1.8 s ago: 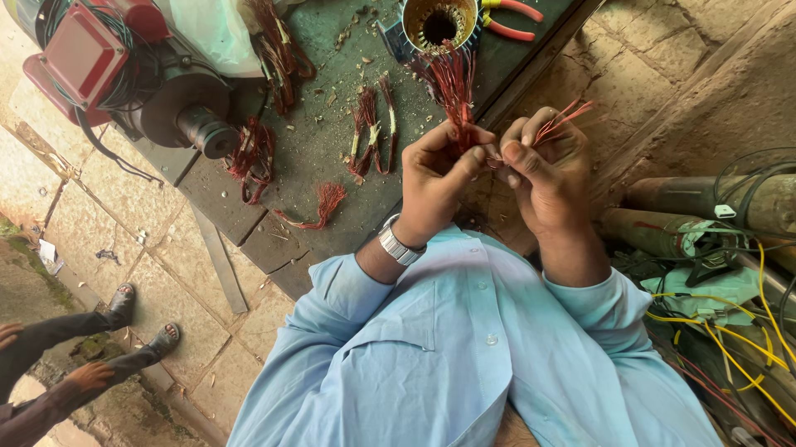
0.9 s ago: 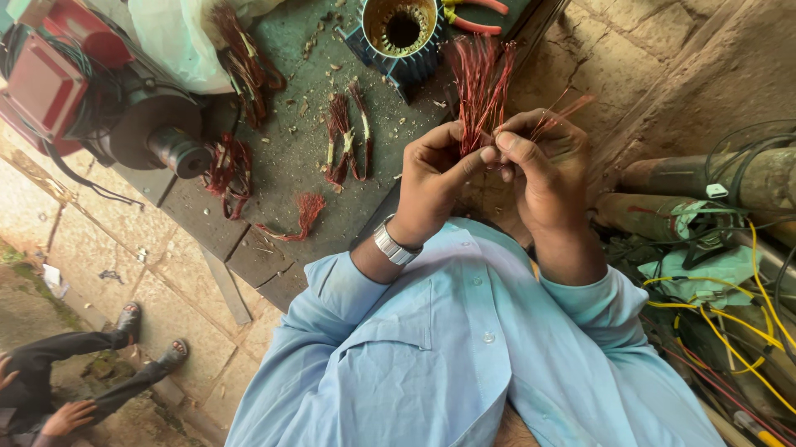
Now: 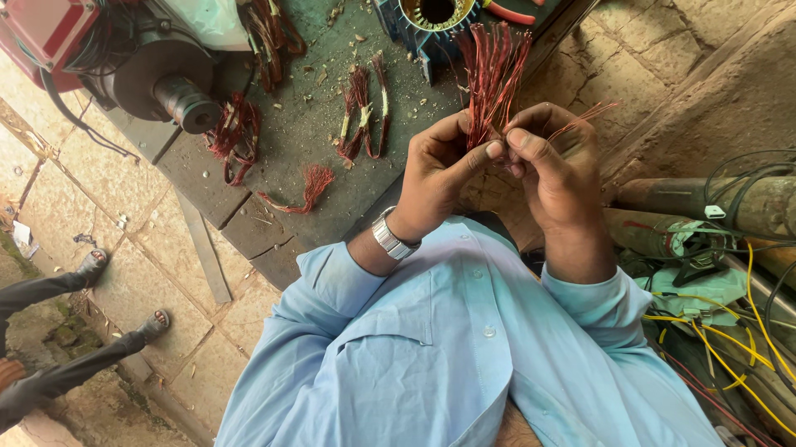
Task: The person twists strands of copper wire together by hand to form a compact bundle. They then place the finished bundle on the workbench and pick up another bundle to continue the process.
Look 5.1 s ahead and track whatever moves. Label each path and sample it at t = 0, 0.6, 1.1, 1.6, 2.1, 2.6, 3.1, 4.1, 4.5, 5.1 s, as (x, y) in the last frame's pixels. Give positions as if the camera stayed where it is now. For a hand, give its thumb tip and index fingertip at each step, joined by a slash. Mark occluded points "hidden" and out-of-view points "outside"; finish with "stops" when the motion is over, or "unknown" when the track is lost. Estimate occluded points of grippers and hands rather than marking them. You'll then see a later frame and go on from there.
frayed red copper wire bundle: (484, 118) (480, 121) (475, 116) (474, 117) (482, 122) (453, 98) (437, 88) (457, 109) (489, 113) (464, 109)
left hand: (495, 148)/(501, 139) (491, 143)/(496, 142) (487, 133)/(490, 125) (489, 132)/(488, 129) (502, 145)/(494, 140) (460, 112)/(468, 115) (446, 98)/(456, 106) (464, 127)/(478, 117) (490, 143)/(500, 140) (472, 124)/(485, 115)
right hand: (517, 132)/(512, 130) (518, 131)/(514, 128) (530, 137)/(527, 134) (542, 139)/(532, 123) (510, 131)/(510, 124) (527, 135)/(523, 127) (545, 155)/(551, 95) (567, 118)/(532, 116) (519, 128)/(516, 115) (537, 124)/(529, 119)

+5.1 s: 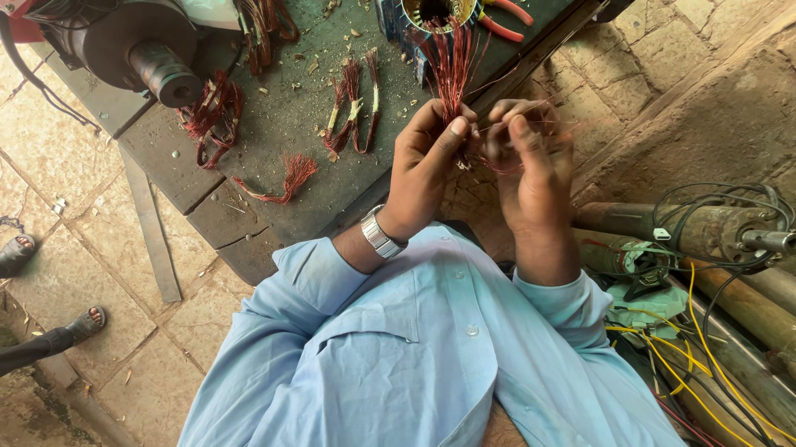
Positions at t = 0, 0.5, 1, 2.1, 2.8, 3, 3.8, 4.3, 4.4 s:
frayed red copper wire bundle: (453, 108) (453, 105) (437, 97) (457, 116) (451, 130) (450, 129) (440, 118) (451, 116) (454, 119)
left hand: (459, 122)/(471, 116) (460, 121)/(470, 114) (443, 115)/(456, 109) (472, 130)/(477, 114) (484, 140)/(478, 127) (477, 134)/(475, 131) (466, 120)/(468, 115) (461, 135)/(464, 107) (467, 132)/(471, 117)
right hand: (521, 125)/(514, 121) (548, 115)/(536, 93) (483, 159)/(500, 69) (510, 135)/(526, 156) (509, 122)/(505, 126) (507, 118)/(510, 128) (525, 115)/(521, 127) (542, 111)/(538, 103) (550, 111)/(540, 109)

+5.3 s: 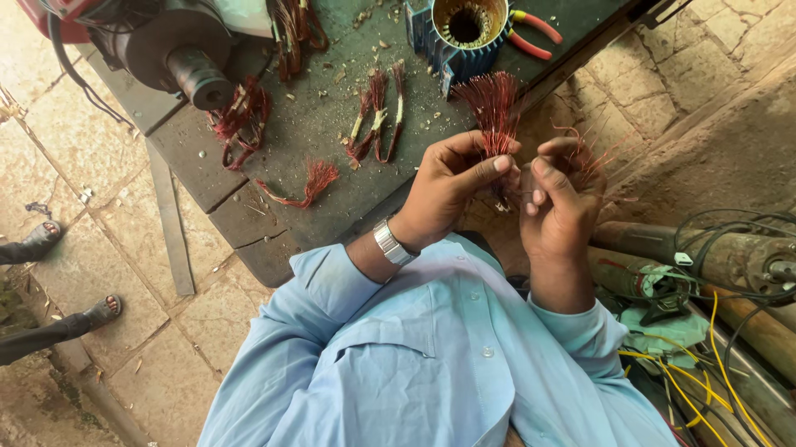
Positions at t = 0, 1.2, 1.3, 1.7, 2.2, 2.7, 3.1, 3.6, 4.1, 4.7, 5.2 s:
right hand: (541, 164)/(549, 147) (529, 157)/(533, 152) (526, 158)/(532, 153) (531, 158)/(530, 151) (527, 157)/(531, 152) (543, 157)/(539, 168) (523, 159)/(534, 133) (542, 146)/(538, 152) (519, 162)/(531, 144) (517, 161)/(523, 154) (556, 154)/(549, 158)

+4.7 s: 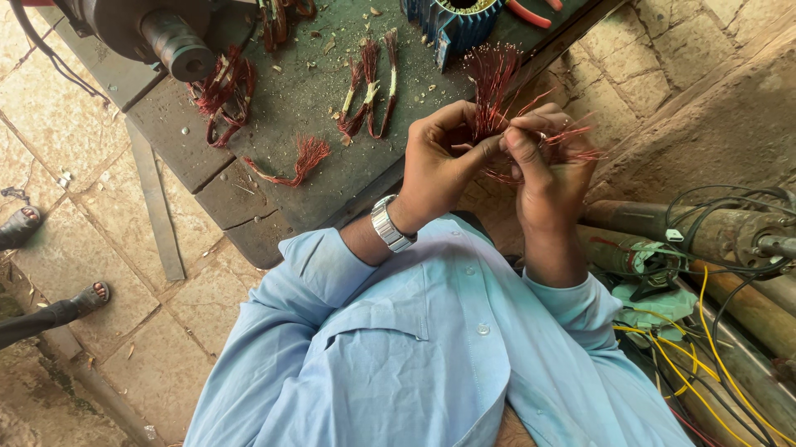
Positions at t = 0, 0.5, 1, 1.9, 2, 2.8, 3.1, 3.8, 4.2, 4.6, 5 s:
frayed red copper wire bundle: (490, 119) (492, 121) (507, 132) (488, 129) (487, 130) (497, 129) (499, 132) (499, 127) (500, 128) (494, 123) (486, 117)
left hand: (503, 139)/(500, 130) (505, 142)/(502, 133) (516, 158)/(517, 148) (504, 150)/(504, 141) (506, 151)/(506, 141) (506, 150)/(509, 138) (510, 151)/(510, 142) (510, 145)/(508, 135) (513, 150)/(511, 140) (510, 144)/(507, 134) (502, 135)/(502, 125)
right hand: (513, 133)/(520, 127) (555, 124)/(547, 130) (545, 126)/(540, 114) (522, 134)/(544, 109) (525, 135)/(547, 109) (531, 129)/(536, 110) (537, 123)/(539, 114) (558, 126)/(554, 118) (521, 137)/(538, 116) (545, 130)/(542, 117) (540, 124)/(544, 116)

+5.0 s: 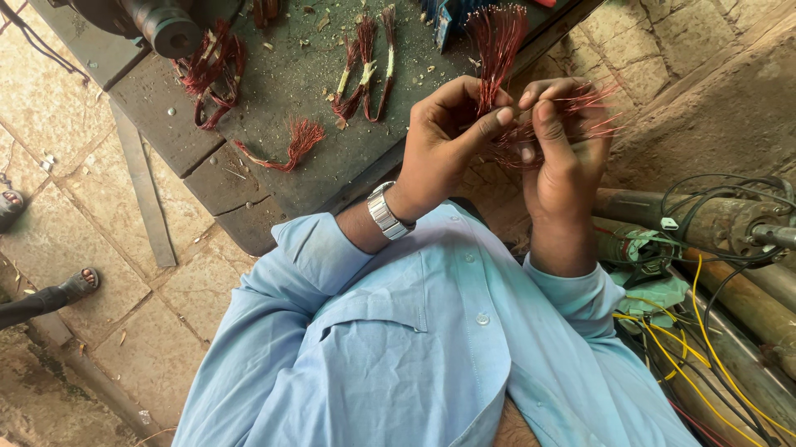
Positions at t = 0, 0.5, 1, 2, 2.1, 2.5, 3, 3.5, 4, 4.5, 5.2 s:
frayed red copper wire bundle: (489, 97) (509, 106) (505, 101) (496, 96) (499, 97) (486, 93) (490, 95) (487, 96) (480, 95) (468, 87) (477, 93)
left hand: (506, 116)/(506, 105) (517, 129)/(510, 112) (506, 119)/(506, 111) (498, 108)/(503, 105) (501, 116)/(503, 108) (491, 108)/(498, 108) (497, 110)/(499, 116) (494, 109)/(502, 115) (489, 106)/(493, 110) (478, 97)/(481, 102) (486, 106)/(488, 109)
right hand: (545, 104)/(551, 96) (535, 104)/(543, 93) (536, 101)/(540, 93) (534, 101)/(534, 93) (536, 101)/(536, 96) (535, 103)/(529, 94) (529, 102)/(531, 92) (529, 100)/(527, 92) (523, 101)/(518, 99) (536, 118)/(527, 114) (543, 86)/(537, 82)

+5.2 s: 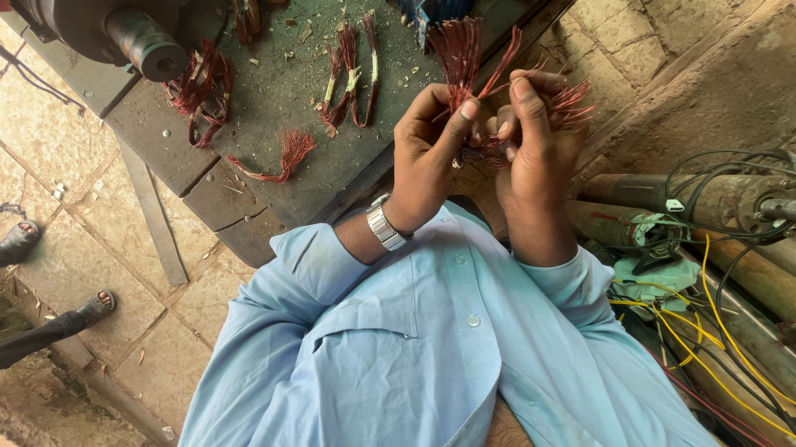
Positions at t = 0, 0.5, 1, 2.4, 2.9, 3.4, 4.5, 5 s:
frayed red copper wire bundle: (460, 94) (456, 90) (464, 100) (470, 108) (468, 108) (469, 106) (475, 107) (484, 97)
left hand: (470, 107)/(472, 110) (461, 100)/(469, 107) (476, 110)/(478, 110) (488, 117)/(481, 115) (484, 117)/(479, 117) (486, 117)/(474, 121) (489, 119)/(485, 110) (481, 114)/(483, 106)
right hand: (524, 84)/(519, 80) (530, 83)/(516, 84) (507, 97)/(515, 85) (526, 90)/(525, 84) (526, 92)/(521, 103) (491, 100)/(497, 92) (505, 94)/(509, 85) (517, 90)/(519, 86)

